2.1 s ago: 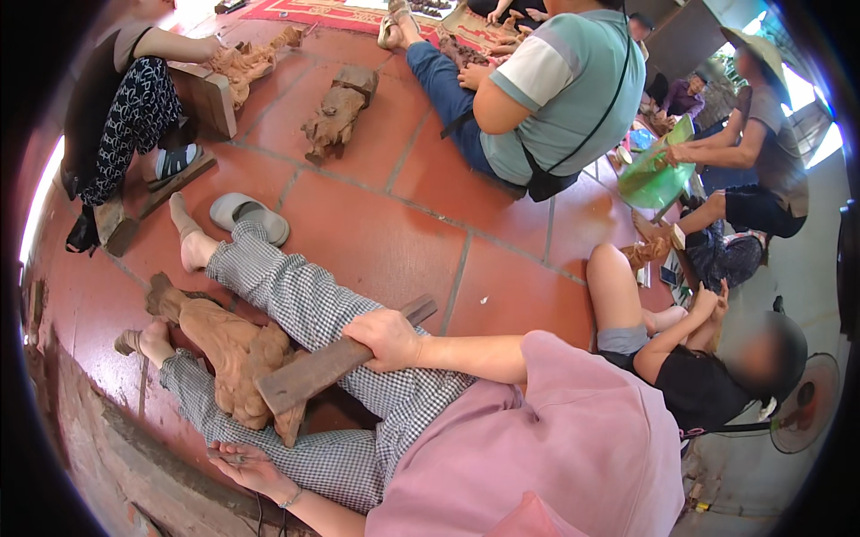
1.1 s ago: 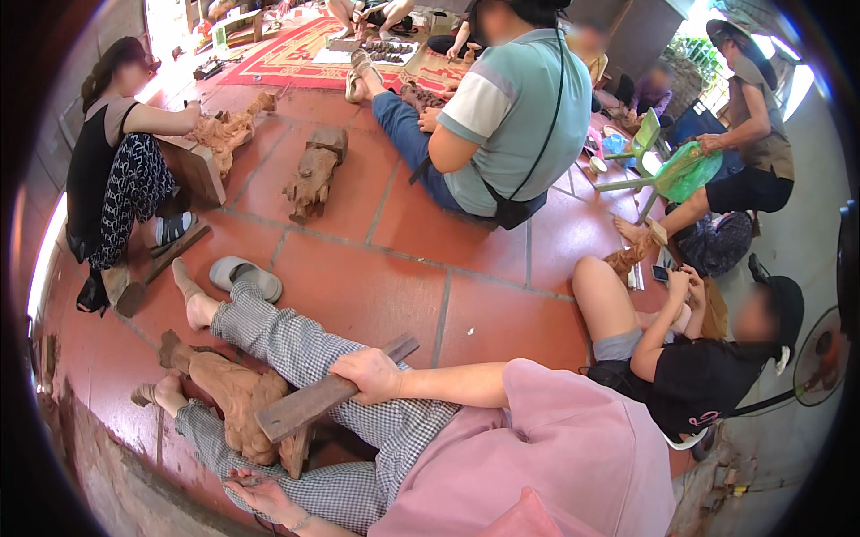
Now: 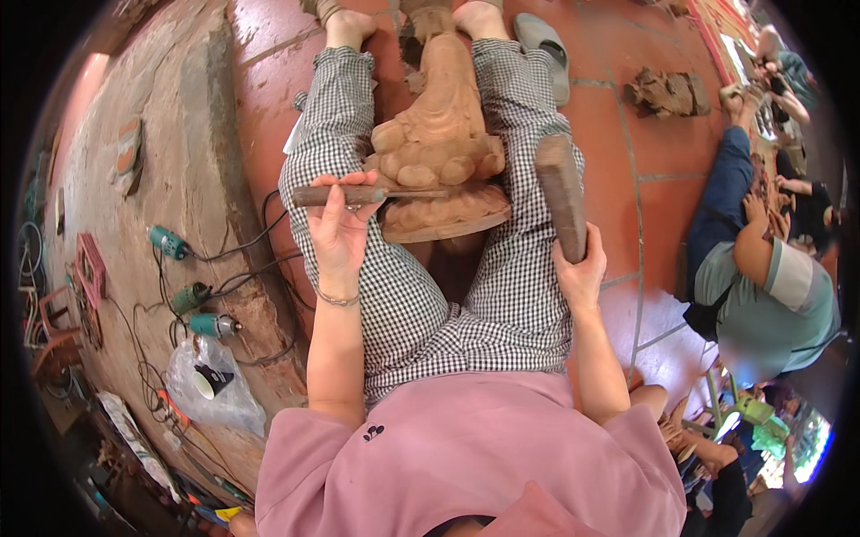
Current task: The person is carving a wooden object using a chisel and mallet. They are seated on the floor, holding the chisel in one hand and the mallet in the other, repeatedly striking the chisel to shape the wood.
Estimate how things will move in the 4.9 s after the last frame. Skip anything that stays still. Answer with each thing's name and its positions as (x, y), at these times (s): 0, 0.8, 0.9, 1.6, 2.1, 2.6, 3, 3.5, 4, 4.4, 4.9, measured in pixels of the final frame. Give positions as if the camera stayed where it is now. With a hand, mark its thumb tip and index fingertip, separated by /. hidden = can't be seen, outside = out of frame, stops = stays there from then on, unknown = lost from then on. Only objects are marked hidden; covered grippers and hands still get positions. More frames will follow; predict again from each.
flat wooden mallet: (566, 208) (493, 187) (492, 189) (496, 189) (510, 213) (543, 290) (567, 359) (555, 355) (560, 342) (562, 356) (570, 369)
wooden-handled chisel: (365, 196) hidden hidden hidden hidden (443, 249) (431, 264) (434, 245) (459, 267) (474, 286) (466, 300)
left hand: (333, 187)/(337, 175) (393, 212)/(385, 194) (390, 212)/(384, 194) (412, 228)/(409, 210) (432, 240)/(424, 227) (464, 254)/(435, 237) (455, 273)/(422, 250) (466, 237)/(437, 224) (495, 247)/(471, 238) (504, 262)/(482, 257) (497, 276)/(483, 275)
right hand: (557, 239)/(575, 221) (582, 223)/(572, 150) (581, 222)/(564, 145) (572, 168)/(503, 126) (593, 196)/(527, 137) (620, 277)/(559, 226) (613, 331)/(577, 304) (618, 316)/(590, 275) (634, 314)/(609, 266) (630, 316)/(606, 283) (617, 331)/(601, 306)

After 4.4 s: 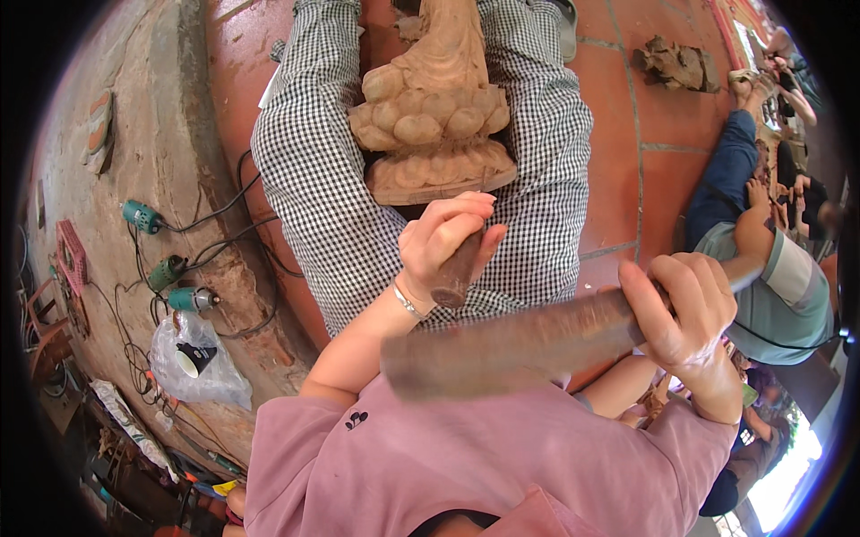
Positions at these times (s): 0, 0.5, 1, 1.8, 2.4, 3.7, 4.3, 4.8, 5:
flat wooden mallet: (564, 336) (572, 350) (566, 311) (589, 329) (595, 301) (624, 203) (631, 212) stops
wooden-handled chisel: (468, 248) (458, 265) (447, 223) (467, 232) (491, 242) (554, 141) (553, 150) (554, 152) (552, 157)
left hand: (502, 223)/(478, 216) (494, 238)/(479, 237) (485, 198)/(470, 194) (503, 203)/(483, 200) (526, 212)/(502, 202) (593, 137)/(589, 110) (597, 148)/(597, 120) (598, 152)/(601, 124) (597, 158)/(600, 129)
right hand: (640, 296)/(622, 262) (623, 310)/(612, 285) (642, 291)/(628, 246) (652, 293)/(647, 246) (642, 282)/(643, 247) (603, 229)/(611, 209) (597, 235)/(607, 207) (595, 239)/(605, 214) (592, 240)/(603, 223)

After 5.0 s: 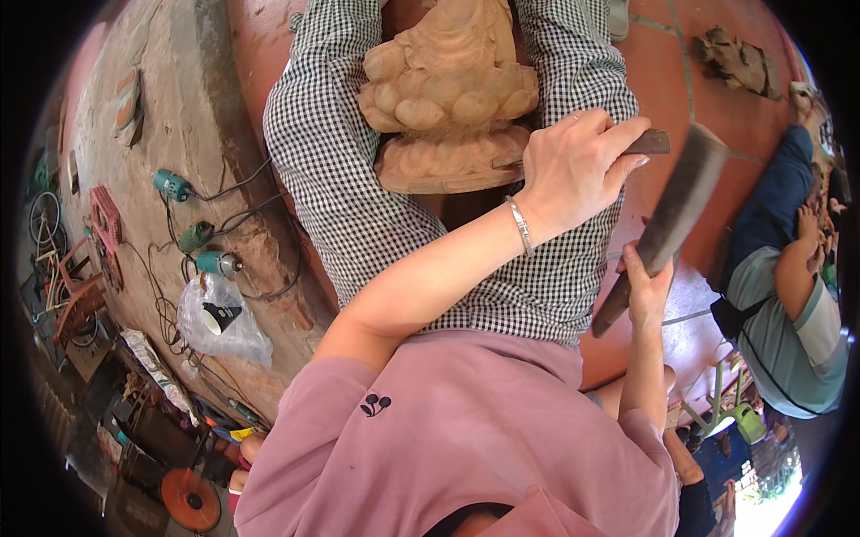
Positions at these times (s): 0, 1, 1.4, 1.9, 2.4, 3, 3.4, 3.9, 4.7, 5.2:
flat wooden mallet: (668, 228) (657, 234) (650, 235) (662, 227) (653, 226) (659, 233) (653, 229) (656, 236) (660, 287) (650, 272)
wooden-handled chisel: (585, 152) (582, 170) (587, 197) (581, 144) (579, 149) (577, 163) (577, 165) (573, 173) (569, 210) (565, 246)
left hand: (637, 160)/(643, 126) (634, 192)/(642, 157) (628, 225)/(638, 196) (639, 148)/(631, 117) (636, 160)/(632, 128) (636, 182)/(635, 149) (636, 188)/(636, 149) (630, 200)/(637, 163) (607, 253)/(625, 215) (589, 317)/(587, 258)
right hand: (624, 246)/(640, 228) (612, 256)/(634, 237) (607, 256)/(627, 234) (628, 244)/(643, 220) (619, 250)/(635, 225) (613, 256)/(632, 233) (608, 258)/(629, 241) (609, 260)/(634, 240) (608, 266)/(627, 256) (599, 278)/(626, 256)

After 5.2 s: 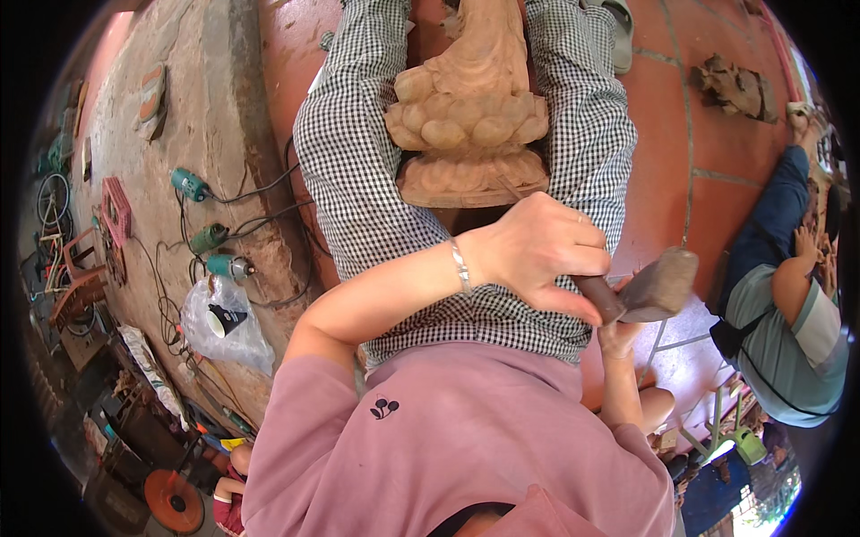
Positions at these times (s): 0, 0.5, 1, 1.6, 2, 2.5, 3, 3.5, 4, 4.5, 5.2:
flat wooden mallet: (649, 291) (661, 264) (659, 271) (658, 289) (663, 293) (656, 299) (660, 294) (639, 279) (670, 148) (416, 163) (433, 236)
wooden-handled chisel: (570, 258) (586, 201) (581, 203) (576, 216) (570, 225) (576, 257) (567, 223) (519, 307) (377, 221) hidden hidden
left hand: (592, 323)/(590, 269) (641, 230)/(613, 200) (634, 237)/(607, 207) (619, 258)/(596, 222) (605, 276)/(586, 232) (598, 310)/(589, 259) (600, 276)/(581, 229) (541, 311)/(545, 296) (388, 216)/(365, 222) (429, 230)/(414, 197) (398, 233)/(407, 194)
right hand: (600, 297)/(627, 277) (619, 279)/(641, 271) (614, 280)/(641, 267) (610, 282)/(625, 276) (610, 290)/(640, 271) (604, 293)/(620, 282) (607, 288)/(624, 282) (597, 298)/(625, 275) (613, 236)/(644, 184) (529, 137)/(371, 76) (585, 190)/(401, 109)

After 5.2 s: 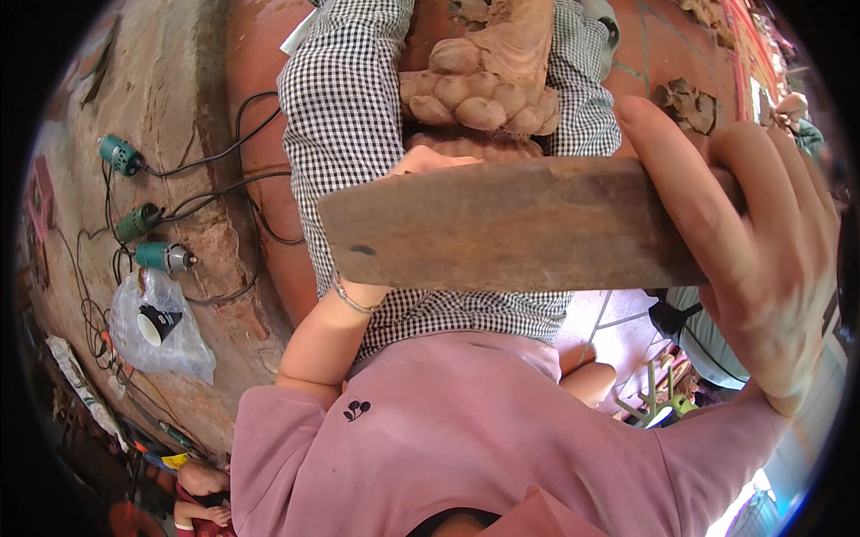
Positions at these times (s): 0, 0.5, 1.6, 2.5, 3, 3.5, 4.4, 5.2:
flat wooden mallet: (571, 224) (604, 298) (609, 332) (626, 353) (614, 345) (611, 333) (600, 326) (548, 220)
wooden-handled chisel: hidden (463, 224) (482, 221) (521, 262) (444, 213) (466, 231) (492, 281) (457, 172)
left hand: (445, 216)/(449, 172) (499, 210)/(483, 211) (516, 200)/(505, 196) (521, 359)/(538, 292) (398, 143)/(445, 248) (440, 178)/(469, 256) (496, 319)/(498, 286) (446, 171)/(449, 154)
right hand: (690, 202)/(631, 104) (706, 275)/(688, 233) (691, 312)/(712, 252) (639, 293)/(671, 289) (640, 273)/(680, 258) (673, 291)/(687, 248) (630, 300)/(641, 281) (530, 246)/(554, 242)

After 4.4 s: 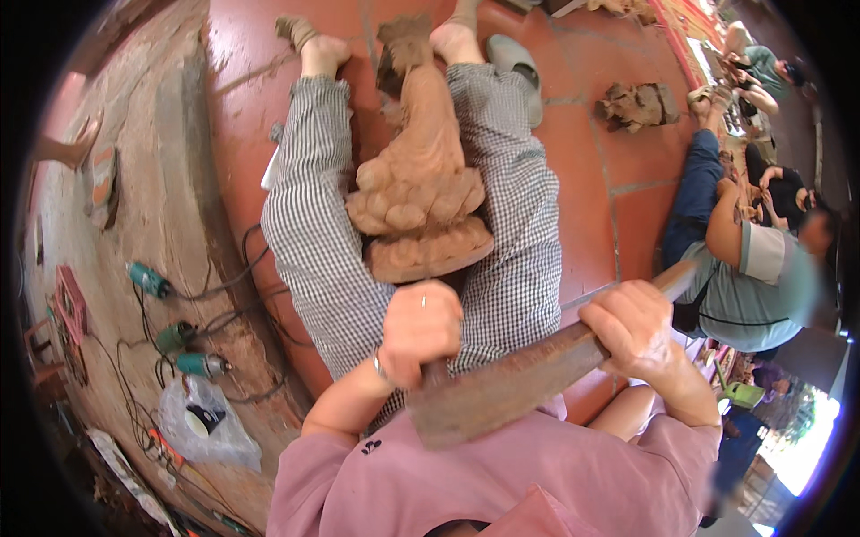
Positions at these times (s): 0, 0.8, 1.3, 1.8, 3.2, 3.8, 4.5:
flat wooden mallet: (558, 362) (537, 273) (556, 258) (556, 258) hidden hidden hidden
wooden-handled chisel: (431, 346) (423, 260) (427, 261) (421, 264) (401, 279) (398, 44) (400, 47)
wooden statue with lotus base: (421, 168) (421, 168) (421, 168) (402, 149) (424, 162) (422, 168) (422, 175)
left hand: (423, 373)/(450, 349) (415, 261)/(411, 247) (421, 259)/(420, 247) (424, 267)/(418, 249) (397, 282)/(404, 262) (451, 47)/(410, 32) (451, 52)/(411, 44)
right hand: (588, 330)/(586, 311) (526, 301)/(549, 291) (568, 252)/(576, 247) (438, 136)/(436, 139) (457, 97)/(466, 90) (439, 82)/(448, 73) (434, 81)/(430, 68)

